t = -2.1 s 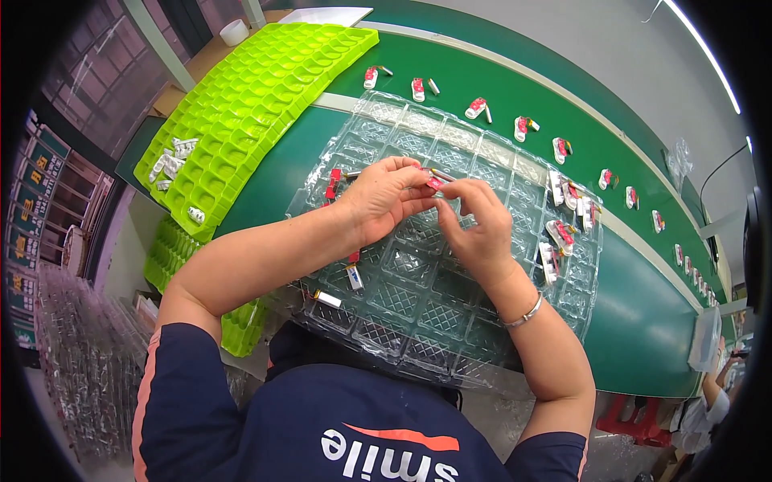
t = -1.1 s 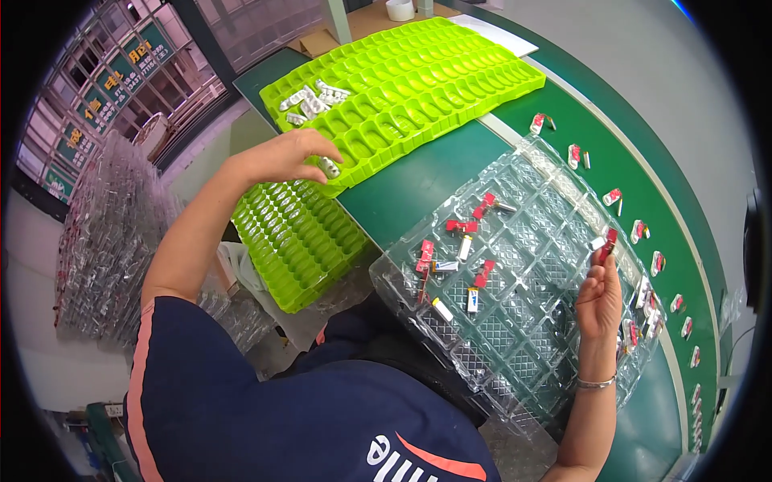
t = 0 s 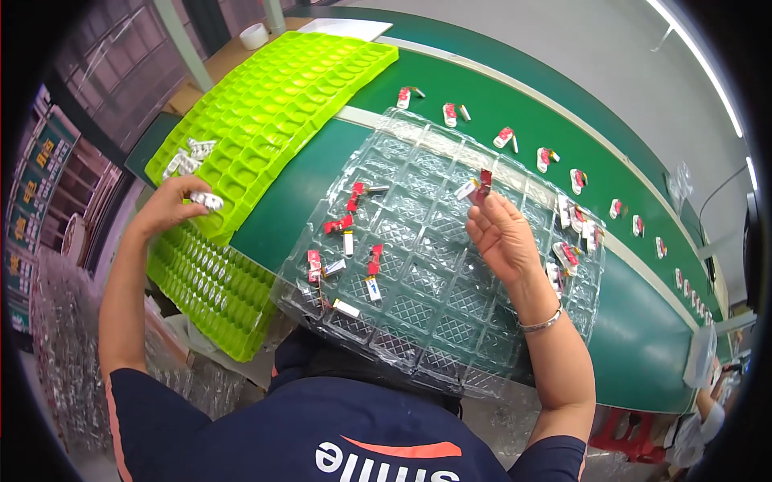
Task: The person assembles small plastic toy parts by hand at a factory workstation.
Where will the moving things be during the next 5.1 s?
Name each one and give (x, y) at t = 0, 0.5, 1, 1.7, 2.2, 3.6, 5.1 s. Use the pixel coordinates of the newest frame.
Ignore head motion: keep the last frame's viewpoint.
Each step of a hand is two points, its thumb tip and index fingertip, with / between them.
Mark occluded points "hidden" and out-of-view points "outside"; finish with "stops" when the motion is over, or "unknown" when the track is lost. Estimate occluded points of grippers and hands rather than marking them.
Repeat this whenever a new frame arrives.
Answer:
red circuit board with battery: (485, 184) (495, 189) (494, 185) (478, 194) (469, 193) (472, 191) (443, 128)
white plastic housing: (207, 200) (441, 172) (461, 178) (461, 190) (460, 194) (461, 195) (435, 124)
left hand: (205, 222)/(208, 199) (426, 156)/(447, 173) (455, 166)/(467, 175) (462, 187)/(472, 186) (461, 200)/(472, 195) (464, 195)/(473, 189) (446, 139)/(450, 126)
right hand: (495, 198)/(486, 195) (506, 195)/(495, 194) (506, 194)/(497, 192) (486, 207)/(484, 199) (480, 212)/(477, 198) (480, 211)/(479, 197) (461, 226)/(469, 186)

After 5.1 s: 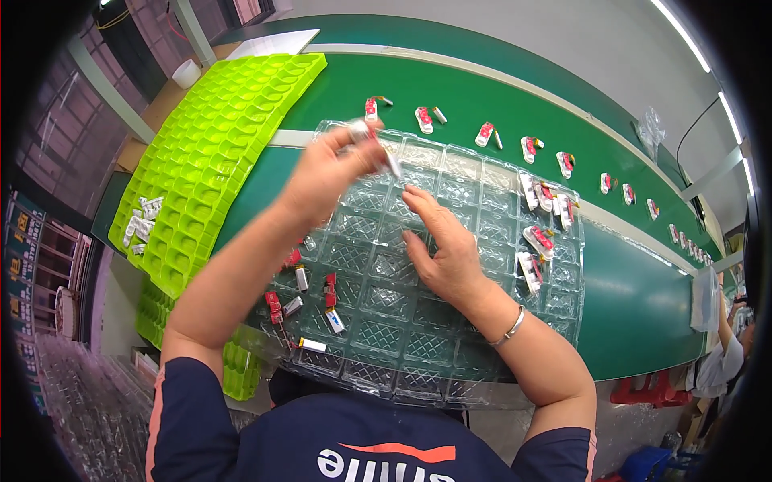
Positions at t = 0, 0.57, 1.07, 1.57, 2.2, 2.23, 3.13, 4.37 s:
red circuit board with battery: (373, 133) (319, 98) (321, 105) stops
white plastic housing: (362, 130) (317, 102) (320, 110) stops
red circuit board with battery: (330, 290) (330, 290) (330, 290) (330, 290) (330, 290) (330, 290) (360, 270) (416, 206)
left hand: (375, 145)/(381, 128) (319, 93)/(315, 95) (385, 190)/(397, 185) outside outside (319, 450)/(322, 439) (336, 264)/(340, 265) (158, 194)/(157, 177)
right hand: (412, 235)/(410, 193) (404, 244)/(398, 208) (408, 245)/(398, 213) (407, 236)/(396, 205) (410, 235)/(397, 206) (409, 235)/(396, 206) (380, 280)/(375, 257) (429, 212)/(416, 208)

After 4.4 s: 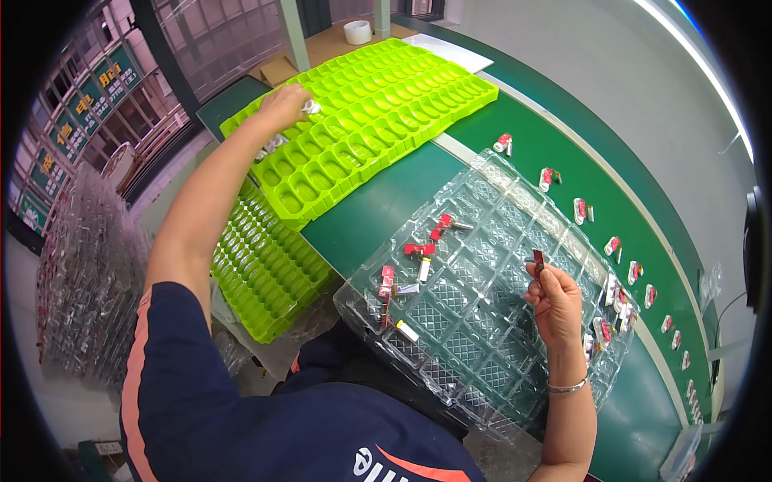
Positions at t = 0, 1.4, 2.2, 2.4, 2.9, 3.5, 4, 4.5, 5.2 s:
red circuit board with battery: (538, 261) (575, 253) (572, 249) (565, 247) (561, 247) (562, 236) (471, 123) (485, 129) (523, 146)
white plastic housing: (310, 107) (555, 249) (560, 242) (562, 244) (561, 241) (563, 228) (470, 122) (484, 128) (523, 149)
white plastic housing: hidden (557, 291) (557, 291) (557, 291) (557, 291) (557, 291) (557, 291) (557, 291) (551, 211)
left hand: (303, 119)/(310, 104) (543, 237)/(554, 249) (543, 245)/(550, 239) (543, 255)/(551, 250) (540, 257)/(548, 252) (544, 247)/(554, 230) (475, 119)/(471, 112) (525, 143)/(542, 142) (536, 226)/(545, 218)
right hand: (545, 271)/(535, 263) (564, 268)/(568, 253) (561, 269)/(566, 254) (556, 270)/(560, 255) (552, 271)/(556, 256) (541, 277)/(551, 248) (507, 300)/(509, 282) (506, 306)/(507, 289) (514, 301)/(511, 288)

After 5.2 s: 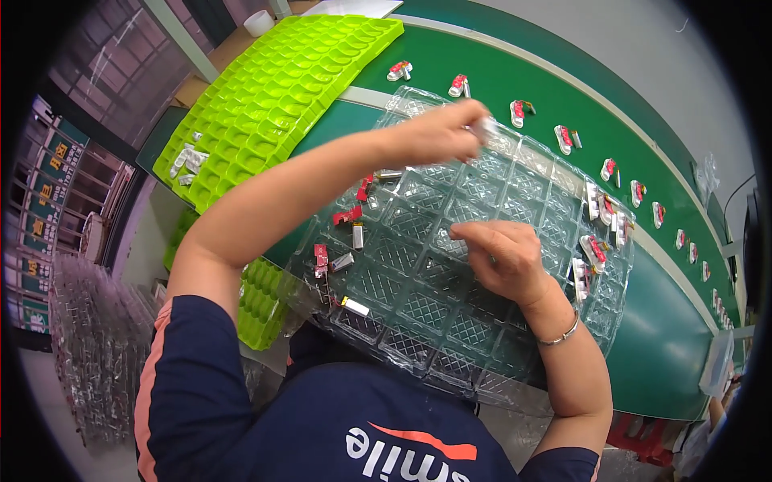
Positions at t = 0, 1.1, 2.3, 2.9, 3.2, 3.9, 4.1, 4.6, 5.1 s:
white plastic housing: (485, 128) (480, 146) (484, 169) (486, 167) (488, 170) (486, 163) (550, 168) (632, 230) (642, 236)
red circuit board with battery: (365, 187) (499, 178) (518, 159) (507, 166) (499, 165) (501, 168) (567, 177) (633, 244) (652, 254)
left hand: (477, 151)/(487, 138) (485, 163)/(494, 157) (485, 168)/(502, 172) (486, 181)/(493, 169) (489, 186)/(494, 172) (485, 190)/(490, 172) (467, 181)/(477, 165) (439, 143)/(450, 126) (439, 164)/(449, 133)
right hand: (473, 242)/(459, 229) (495, 196)/(508, 189) (518, 188)/(520, 173) (512, 196)/(510, 181) (509, 198)/(507, 181) (506, 199)/(503, 184) (487, 194)/(491, 180) (485, 176)/(488, 175) (475, 188)/(479, 184)

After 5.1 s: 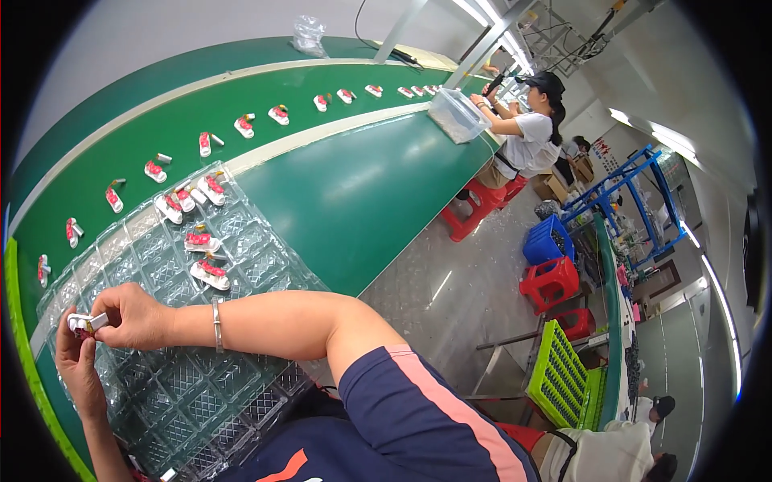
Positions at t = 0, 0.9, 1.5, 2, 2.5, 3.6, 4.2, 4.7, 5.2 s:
white plastic housing: (78, 323) hidden hidden (30, 294) stops
red circuit board with battery: (83, 331) hidden hidden (28, 289) stops
right hand: (101, 336)/(101, 327) (121, 331)/(105, 313) (116, 340)/(100, 327) (118, 336)/(106, 327) (113, 337)/(101, 331) stops

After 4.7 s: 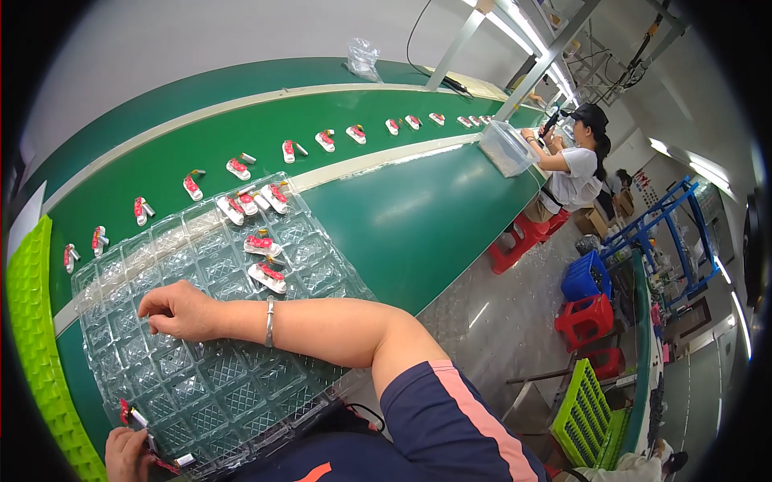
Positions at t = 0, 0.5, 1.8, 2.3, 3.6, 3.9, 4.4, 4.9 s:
red circuit board with battery: (166, 465) (168, 466) (148, 456) (132, 299) (146, 298) (153, 316) (158, 267) (159, 271)
left hand: (151, 468)/(143, 440) (162, 474)/(155, 448) (125, 449)/(128, 446) (127, 307)/(126, 299) (144, 317)/(139, 307) (118, 304)/(114, 296) unknown

